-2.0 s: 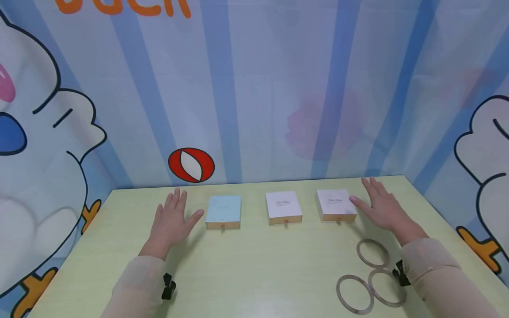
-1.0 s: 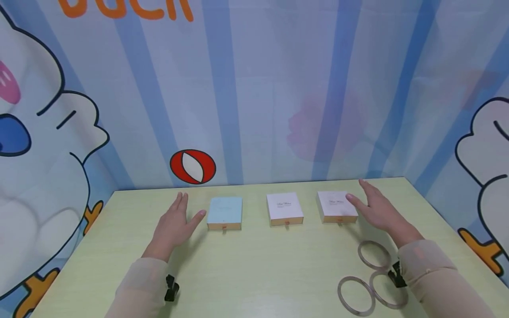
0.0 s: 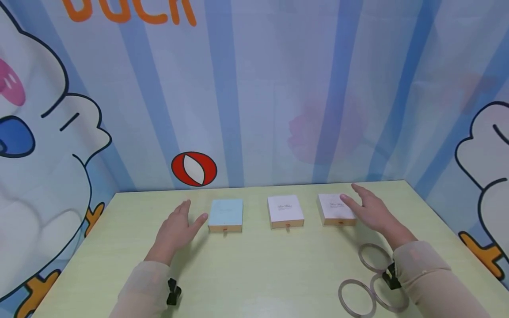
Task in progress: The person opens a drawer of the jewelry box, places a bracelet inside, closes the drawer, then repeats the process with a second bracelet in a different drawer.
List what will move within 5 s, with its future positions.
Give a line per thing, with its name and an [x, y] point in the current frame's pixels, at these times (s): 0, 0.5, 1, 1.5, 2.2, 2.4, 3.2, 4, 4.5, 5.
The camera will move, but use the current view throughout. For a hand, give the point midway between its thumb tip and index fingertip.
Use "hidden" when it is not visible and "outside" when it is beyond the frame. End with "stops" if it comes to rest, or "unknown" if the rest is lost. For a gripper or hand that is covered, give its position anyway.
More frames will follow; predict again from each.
left hand: [202, 203] [203, 205] [205, 206] [206, 206] [207, 208] [207, 208] [208, 208] [210, 209] [212, 210] [213, 212]
right hand: [339, 187] [332, 188] [328, 190] [324, 191] [314, 193] [311, 193] [297, 197] [282, 202] [270, 206] unknown

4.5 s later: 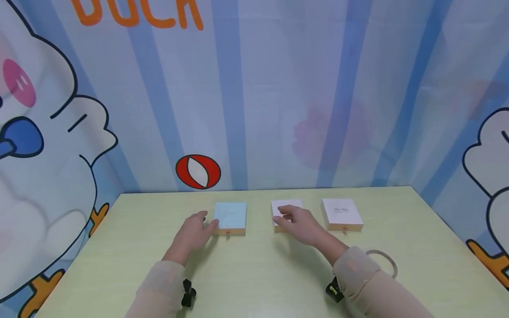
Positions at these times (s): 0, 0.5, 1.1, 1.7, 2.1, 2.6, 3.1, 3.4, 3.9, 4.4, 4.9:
light blue jewelry box with drawer: [230, 217] [230, 217] [230, 217] [230, 217] [230, 217] [232, 217] [234, 221] [234, 224] [235, 227] [237, 229] [239, 234]
left hand: [215, 213] [216, 214] [219, 215] [219, 215] [221, 214] [220, 215] [221, 220] [223, 223] [224, 221] [228, 218] [230, 221]

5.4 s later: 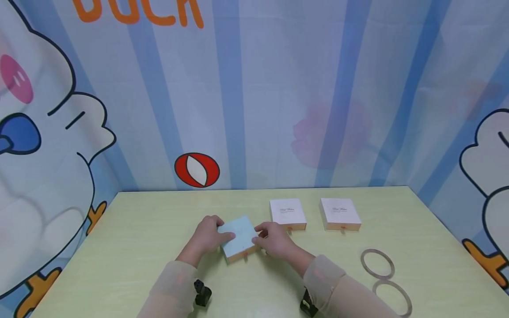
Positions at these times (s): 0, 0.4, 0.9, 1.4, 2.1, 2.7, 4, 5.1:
right hand: [253, 228] [255, 231] [262, 239] [253, 254] [252, 256] [253, 258] [255, 261] [256, 263]

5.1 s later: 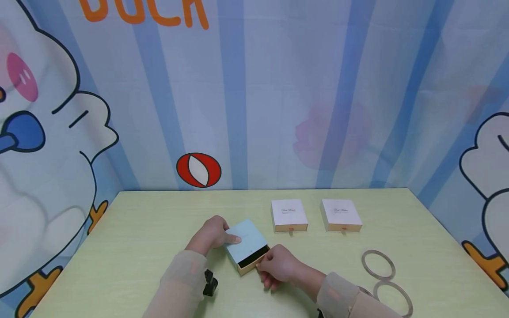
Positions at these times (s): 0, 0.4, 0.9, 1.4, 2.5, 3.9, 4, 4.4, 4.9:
right hand: [258, 263] [258, 264] [259, 265] [260, 266] [261, 268] [263, 271] stops

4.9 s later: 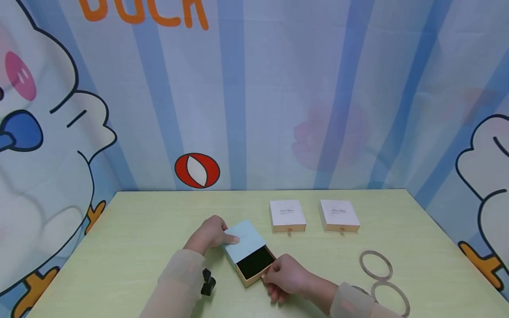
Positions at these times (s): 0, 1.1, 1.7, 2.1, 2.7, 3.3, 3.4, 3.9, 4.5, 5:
right hand: [263, 275] [264, 278] [266, 279] [266, 279] [266, 279] [267, 279] [268, 277] [270, 274] [278, 269] [289, 266]

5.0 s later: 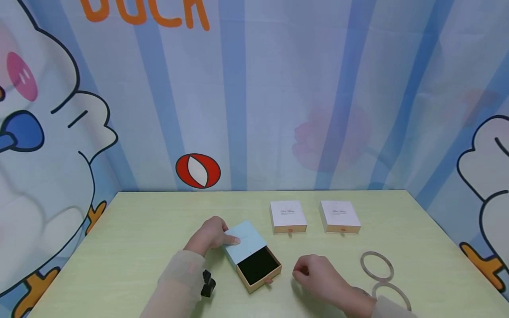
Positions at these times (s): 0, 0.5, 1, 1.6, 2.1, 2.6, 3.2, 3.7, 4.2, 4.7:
right hand: [290, 267] [298, 265] [304, 265] [310, 266] [316, 267] [322, 271] [326, 276] [325, 277] [327, 277] [330, 281]

